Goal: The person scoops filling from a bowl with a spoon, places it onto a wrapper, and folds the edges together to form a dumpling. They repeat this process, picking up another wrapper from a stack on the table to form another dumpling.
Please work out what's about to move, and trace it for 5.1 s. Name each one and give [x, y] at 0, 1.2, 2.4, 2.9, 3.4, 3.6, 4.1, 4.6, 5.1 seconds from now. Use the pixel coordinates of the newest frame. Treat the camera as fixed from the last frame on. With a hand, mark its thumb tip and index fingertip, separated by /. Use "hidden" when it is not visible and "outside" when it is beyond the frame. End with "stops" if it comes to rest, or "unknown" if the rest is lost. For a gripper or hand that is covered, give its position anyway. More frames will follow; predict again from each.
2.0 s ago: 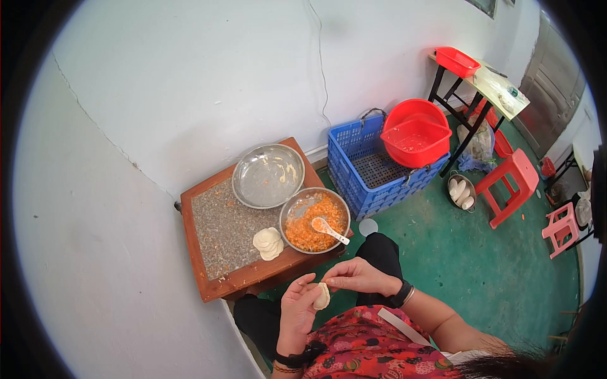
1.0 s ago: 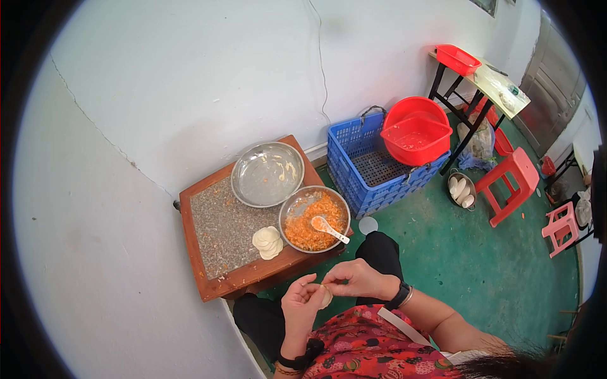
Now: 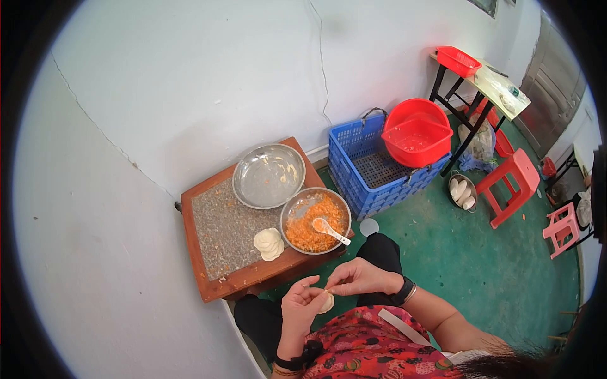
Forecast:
crimped dumpling: [326, 301] [257, 245] hidden [220, 269] [235, 266] stops
round steel plate: [268, 176] [268, 176] [217, 251] stops
left hand: [325, 294]/[316, 279] [253, 226]/[254, 232] [206, 286]/[208, 292] [224, 269]/[220, 262] [267, 236]/[262, 233] [273, 235]/[266, 231] [273, 232]/[268, 229] [271, 229]/[269, 227] [253, 231]/[254, 229]
right hand: [334, 293]/[330, 290] [362, 265]/[361, 256] [346, 269]/[345, 263] [343, 273]/[342, 266] [347, 266]/[347, 256] [344, 254]/[348, 242] [342, 245]/[349, 235] [341, 242]/[346, 239] [332, 237]/[333, 233]

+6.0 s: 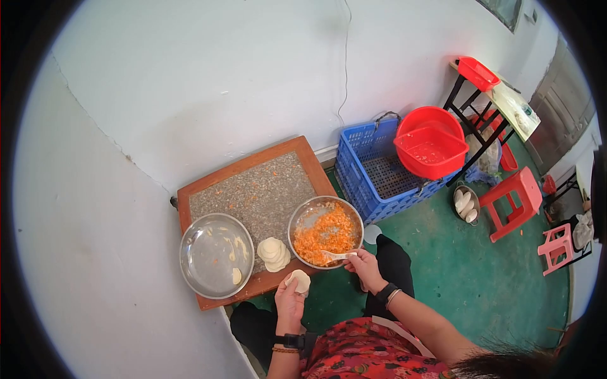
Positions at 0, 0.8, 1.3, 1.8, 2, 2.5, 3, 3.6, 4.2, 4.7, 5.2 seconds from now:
white soup spoon: [337, 256] [335, 252] [337, 243] [338, 247] stops
round dough wrapper: [299, 281] [320, 258] [318, 251] [319, 258] [320, 263] [325, 272] [327, 281] [331, 285] stops
left hand: [295, 279]/[293, 272] [311, 254]/[316, 248] [310, 251]/[314, 245] [312, 255]/[316, 250] [313, 260]/[316, 253] [318, 270]/[323, 260] [326, 278]/[333, 270] [325, 281]/[335, 274] [336, 286]/[333, 274] [328, 287]/[331, 278] [330, 290]/[332, 281]
right hand: [351, 255]/[347, 254] [355, 264]/[352, 259] [358, 259]/[355, 253] [352, 259]/[351, 254] [351, 263]/[356, 249] [337, 285]/[332, 275] [338, 287]/[334, 280] [339, 286]/[334, 275] [342, 283]/[338, 277] [343, 288]/[339, 278] [344, 288]/[340, 281]

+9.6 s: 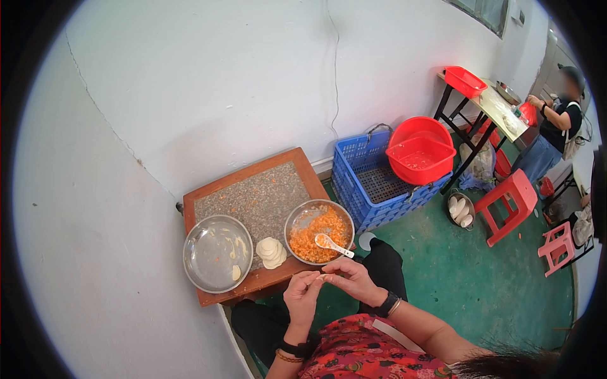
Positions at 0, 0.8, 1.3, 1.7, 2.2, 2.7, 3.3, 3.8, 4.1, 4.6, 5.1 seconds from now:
round dough wrapper: [322, 278] [320, 278] [317, 281] [320, 283] [321, 284] [321, 284] [314, 295] [317, 296] [315, 300] [320, 307] [328, 310]
left hand: [320, 281]/[317, 274] [311, 282]/[312, 279] [323, 285]/[311, 270] [329, 287]/[315, 267] [330, 286]/[315, 267] [330, 287]/[313, 267] [328, 296]/[309, 273] [323, 299]/[309, 282] [318, 303]/[307, 286] [326, 310]/[315, 294] [338, 312]/[330, 297]
right hand: [329, 276]/[326, 272] [330, 275]/[326, 271] [329, 280]/[324, 273] [327, 280]/[325, 275] [327, 285]/[322, 278] [324, 287]/[318, 281] [321, 299]/[318, 292] [331, 288]/[325, 280] [329, 297]/[326, 292] [334, 306]/[330, 300] [340, 307]/[339, 303]

